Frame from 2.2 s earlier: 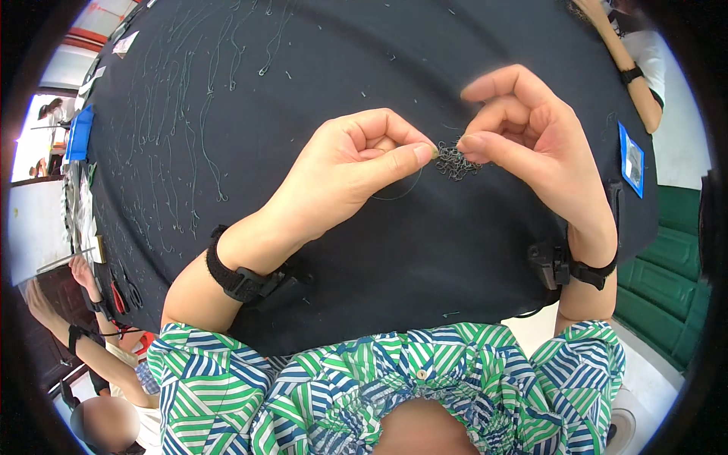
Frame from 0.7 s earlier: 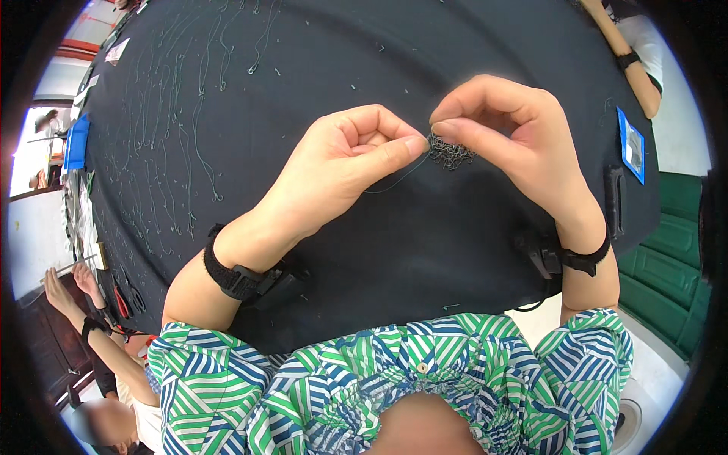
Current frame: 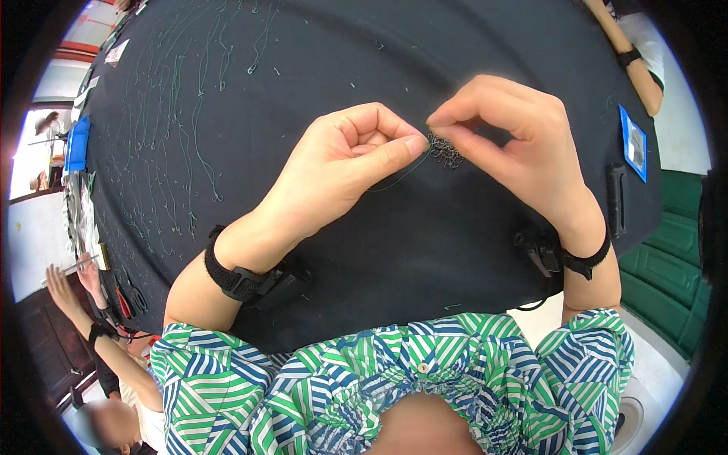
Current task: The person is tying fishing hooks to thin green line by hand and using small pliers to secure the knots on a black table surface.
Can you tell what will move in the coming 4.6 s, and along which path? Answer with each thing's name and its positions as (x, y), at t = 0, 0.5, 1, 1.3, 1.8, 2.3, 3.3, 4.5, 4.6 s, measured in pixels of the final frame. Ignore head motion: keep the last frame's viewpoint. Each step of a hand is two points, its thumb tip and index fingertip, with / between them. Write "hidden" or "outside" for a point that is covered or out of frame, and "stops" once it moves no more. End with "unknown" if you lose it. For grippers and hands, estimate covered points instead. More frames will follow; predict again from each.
left hand: (417, 144)/(416, 150) (417, 146)/(415, 149) (414, 151)/(413, 151) (415, 149)/(413, 151) (411, 139)/(405, 145) (412, 130)/(415, 130) (416, 136)/(420, 132) (414, 133)/(412, 143) (413, 136)/(410, 141)
right hand: (453, 130)/(448, 118) (457, 138)/(450, 126) (457, 141)/(451, 129) (456, 143)/(450, 132) (455, 139)/(451, 128) (460, 120)/(462, 117) (451, 133)/(452, 126) (440, 141)/(444, 130) (442, 141)/(446, 132)

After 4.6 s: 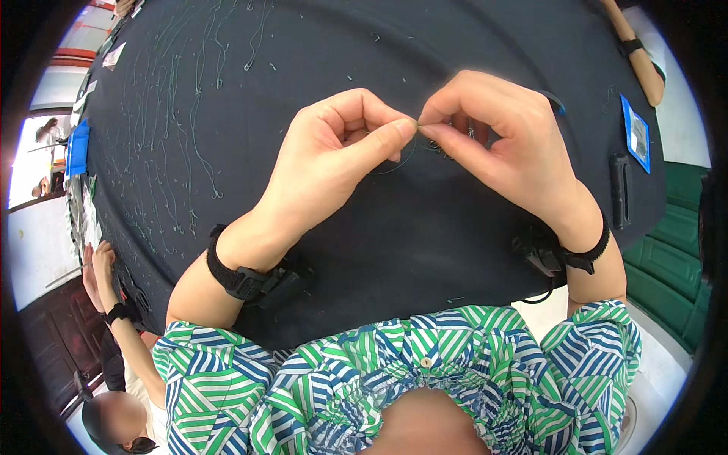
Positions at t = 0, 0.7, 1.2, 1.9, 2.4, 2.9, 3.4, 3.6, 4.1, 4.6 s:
thin green fishing line: (406, 160) (411, 147) (402, 157) (411, 153) (408, 150) (411, 147) (408, 133) (410, 129) (411, 150) (414, 107)
left hand: (409, 126)/(407, 131) (403, 135)/(392, 138) (398, 121)/(389, 130) (391, 115)/(389, 124) (399, 122)/(395, 129) (402, 124)/(397, 129) (401, 128)/(396, 132) (399, 124)/(394, 131) (395, 122)/(393, 129) (388, 110)/(389, 118)
right hand: (439, 130)/(443, 121) (438, 134)/(439, 122) (434, 139)/(413, 121) (441, 98)/(439, 92) (433, 136)/(436, 120) (439, 129)/(441, 120) (443, 121)/(441, 107) (443, 119)/(426, 85) (429, 113)/(417, 96) (445, 108)/(415, 98)

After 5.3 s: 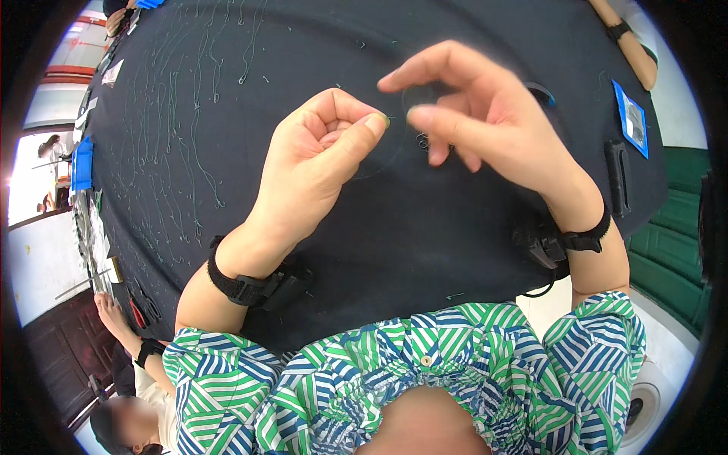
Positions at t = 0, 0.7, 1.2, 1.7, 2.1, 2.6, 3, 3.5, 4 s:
thin green fishing line: (403, 127) (403, 137) (404, 125) (401, 136) (403, 135) (383, 145) (372, 142) (392, 122) (395, 123)
left hand: (377, 120)/(380, 127) (393, 140)/(390, 150) (384, 128)/(385, 140) (386, 132)/(382, 139) (398, 146)/(390, 152) (374, 122)/(373, 130) (369, 112)/(369, 118) (388, 129)/(376, 136) (386, 135)/(376, 139)
right hand: (419, 119)/(405, 85) (405, 121)/(406, 121) (423, 115)/(427, 110) (425, 150)/(429, 137) (408, 120)/(407, 121) (390, 139)/(397, 145) (399, 140)/(401, 134) (410, 124)/(413, 112) (405, 113)/(403, 112)

